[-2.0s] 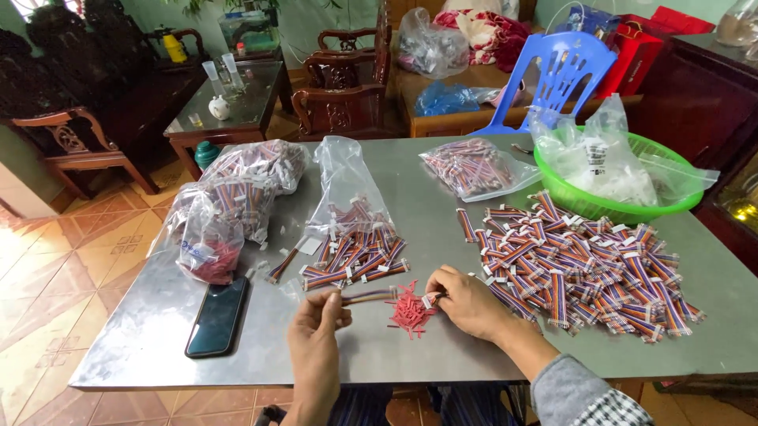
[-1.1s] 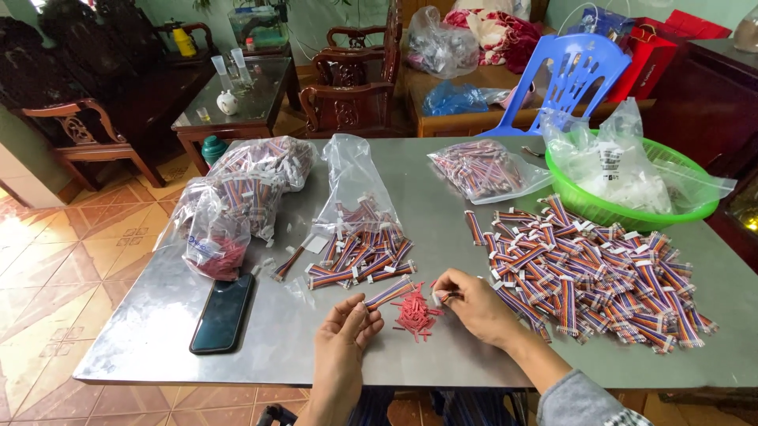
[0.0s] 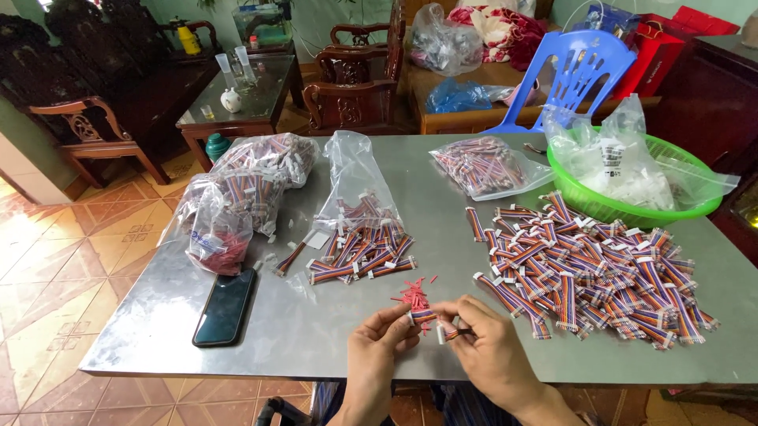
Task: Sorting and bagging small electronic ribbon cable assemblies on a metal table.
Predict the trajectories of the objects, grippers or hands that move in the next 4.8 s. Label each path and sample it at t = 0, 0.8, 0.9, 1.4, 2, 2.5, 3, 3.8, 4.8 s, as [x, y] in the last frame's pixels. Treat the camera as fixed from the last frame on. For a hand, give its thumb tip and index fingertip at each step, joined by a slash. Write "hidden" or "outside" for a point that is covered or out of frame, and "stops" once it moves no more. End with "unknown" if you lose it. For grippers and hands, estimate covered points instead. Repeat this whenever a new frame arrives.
short dark-wired test cable with white connector: [449, 335] [439, 325] [434, 326] [428, 325] [494, 283] [437, 286] [475, 291] [432, 338] [436, 321]
striped ribbon cable: [429, 315] [429, 318] [428, 322] [425, 322] [485, 271] [477, 263] stops
striped ribbon cable: hidden hidden hidden hidden hidden hidden [379, 271] [424, 319] [435, 312]
left hand: [407, 318]/[410, 307] [417, 325]/[420, 317] [418, 326]/[421, 318] [424, 329]/[424, 323] [363, 284]/[365, 259] [344, 267]/[349, 263] [372, 275]/[375, 268] [419, 320]/[426, 311] [419, 317]/[421, 309]
right hand: [440, 326]/[429, 307] [436, 327]/[452, 344] [439, 329]/[453, 344] [434, 332]/[443, 345] [485, 293]/[487, 277] [447, 287]/[439, 284] [482, 297]/[459, 290] [444, 335]/[419, 310] [431, 335]/[437, 313]

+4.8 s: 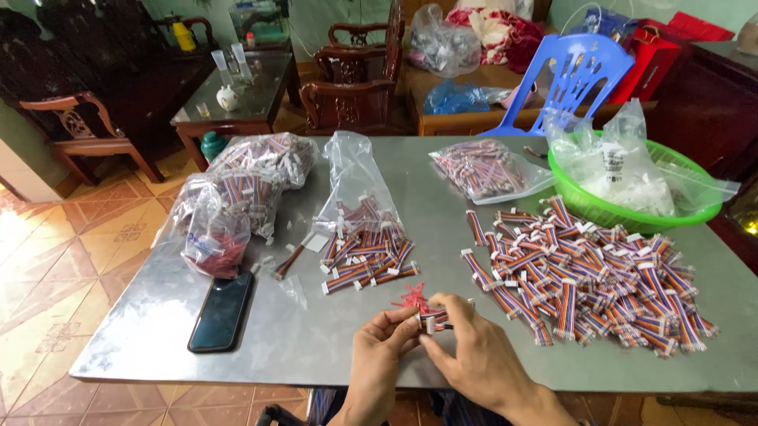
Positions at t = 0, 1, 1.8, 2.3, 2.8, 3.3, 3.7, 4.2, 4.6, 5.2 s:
short dark-wired test cable with white connector: [437, 325] [434, 290] [438, 338] [440, 322] [426, 323] [466, 300] [455, 298] [462, 302] [478, 308] [450, 341]
striped ribbon cable: hidden [363, 264] [425, 315] [429, 320] [424, 321] [462, 285] hidden hidden hidden hidden
striped ribbon cable: [396, 275] [396, 275] [396, 275] [396, 275] [396, 275] [396, 275] [396, 275] [391, 274] [414, 292] [435, 322]
left hand: [420, 322]/[422, 313] [371, 264]/[369, 266] [411, 314]/[413, 302] [418, 321]/[419, 312] [422, 325]/[423, 318] [410, 295]/[416, 286] [380, 274]/[382, 268] [377, 271]/[381, 268] [386, 302]/[386, 293] [414, 323]/[416, 316]
right hand: [432, 340]/[438, 317] [443, 292]/[438, 292] [446, 331]/[425, 306] [434, 328]/[441, 335] [432, 327]/[442, 339] [477, 302]/[478, 303] [460, 301]/[444, 293] [474, 306]/[456, 298] [478, 313]/[461, 306] [444, 336]/[434, 313]

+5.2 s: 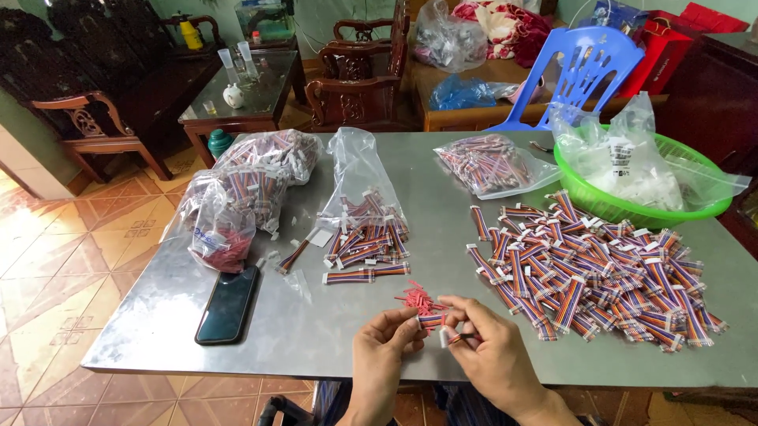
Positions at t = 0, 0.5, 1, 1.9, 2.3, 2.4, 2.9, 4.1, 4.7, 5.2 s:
short dark-wired test cable with white connector: [451, 337] [433, 345] [434, 330] [471, 299] [446, 308] [447, 306] [454, 300] [450, 323] [438, 325] [454, 318]
striped ribbon cable: [348, 277] [348, 277] [348, 277] [351, 279] [352, 276] [351, 277] [394, 295] [436, 319] [434, 324] [440, 317]
left hand: [415, 320]/[418, 313] [419, 323]/[423, 317] [426, 329]/[427, 323] [336, 284]/[339, 276] [329, 280]/[339, 276] [335, 281]/[342, 274] [369, 299]/[368, 288] [426, 320]/[426, 311] [427, 325]/[429, 316] [423, 316]/[427, 310]
right hand: [446, 332]/[436, 310] [431, 348]/[415, 314] [440, 334]/[452, 348] [463, 306]/[461, 300] [457, 307]/[447, 307] [460, 307]/[449, 309] [456, 302]/[450, 300] [443, 329]/[455, 337] [442, 326]/[455, 343] [450, 327]/[453, 315]

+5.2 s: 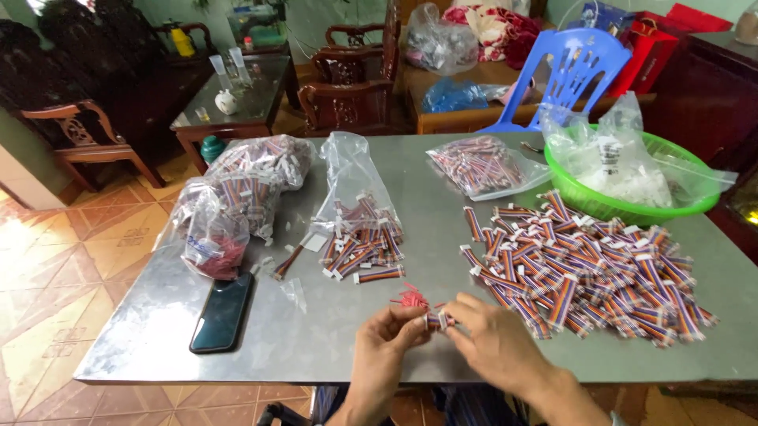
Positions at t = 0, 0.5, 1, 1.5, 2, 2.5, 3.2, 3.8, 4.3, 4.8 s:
short dark-wired test cable with white connector: [449, 321] [451, 310] [457, 316] [462, 329] [440, 338] [440, 327] [457, 309] [443, 309] [475, 318] [465, 331]
striped ribbon cable: [379, 275] [375, 277] [379, 283] [430, 303] [423, 322] [430, 325] [444, 299] hidden hidden hidden
striped ribbon cable: hidden hidden hidden hidden hidden hidden hidden [358, 288] [361, 281] [408, 291]
left hand: [419, 320]/[422, 313] [362, 290]/[361, 277] [365, 294]/[360, 290] [400, 315]/[400, 306] [419, 324]/[423, 316] [423, 326]/[425, 318] [399, 309]/[401, 301] [337, 271]/[335, 272] [344, 287]/[344, 285] [381, 298]/[382, 289]
right hand: [445, 330]/[448, 318] [446, 317]/[443, 311] [454, 318]/[455, 318] [436, 329]/[429, 319] [436, 338]/[418, 315] [441, 328]/[458, 345] [470, 315]/[465, 312] [452, 310]/[444, 307] [478, 321]/[460, 319] [448, 330]/[439, 317]

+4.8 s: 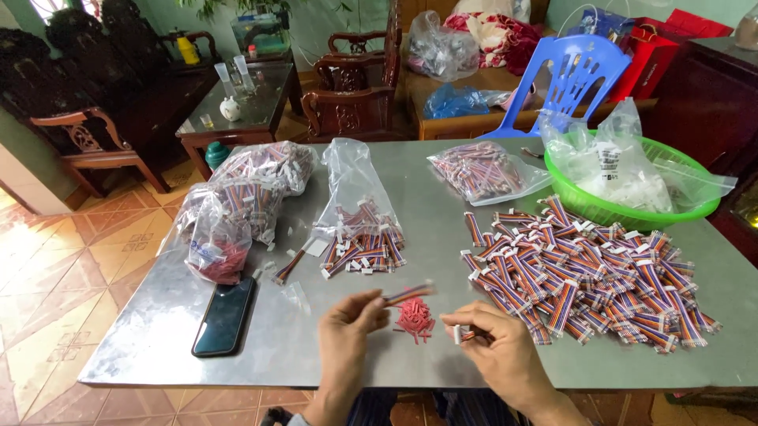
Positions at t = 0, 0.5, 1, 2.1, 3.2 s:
short dark-wired test cable with white connector: [465, 335] [441, 343] [441, 332] [429, 322] [419, 284]
striped ribbon cable: [409, 295] [428, 327] [430, 330] [426, 319] hidden
left hand: [382, 301]/[382, 292] [421, 327]/[424, 319] [421, 326]/[423, 319] [424, 328]/[425, 321] [320, 272]/[324, 269]
right hand: [448, 334]/[439, 321] [439, 342]/[427, 323] [444, 333]/[462, 351] [432, 331]/[442, 347] [419, 291]/[416, 290]

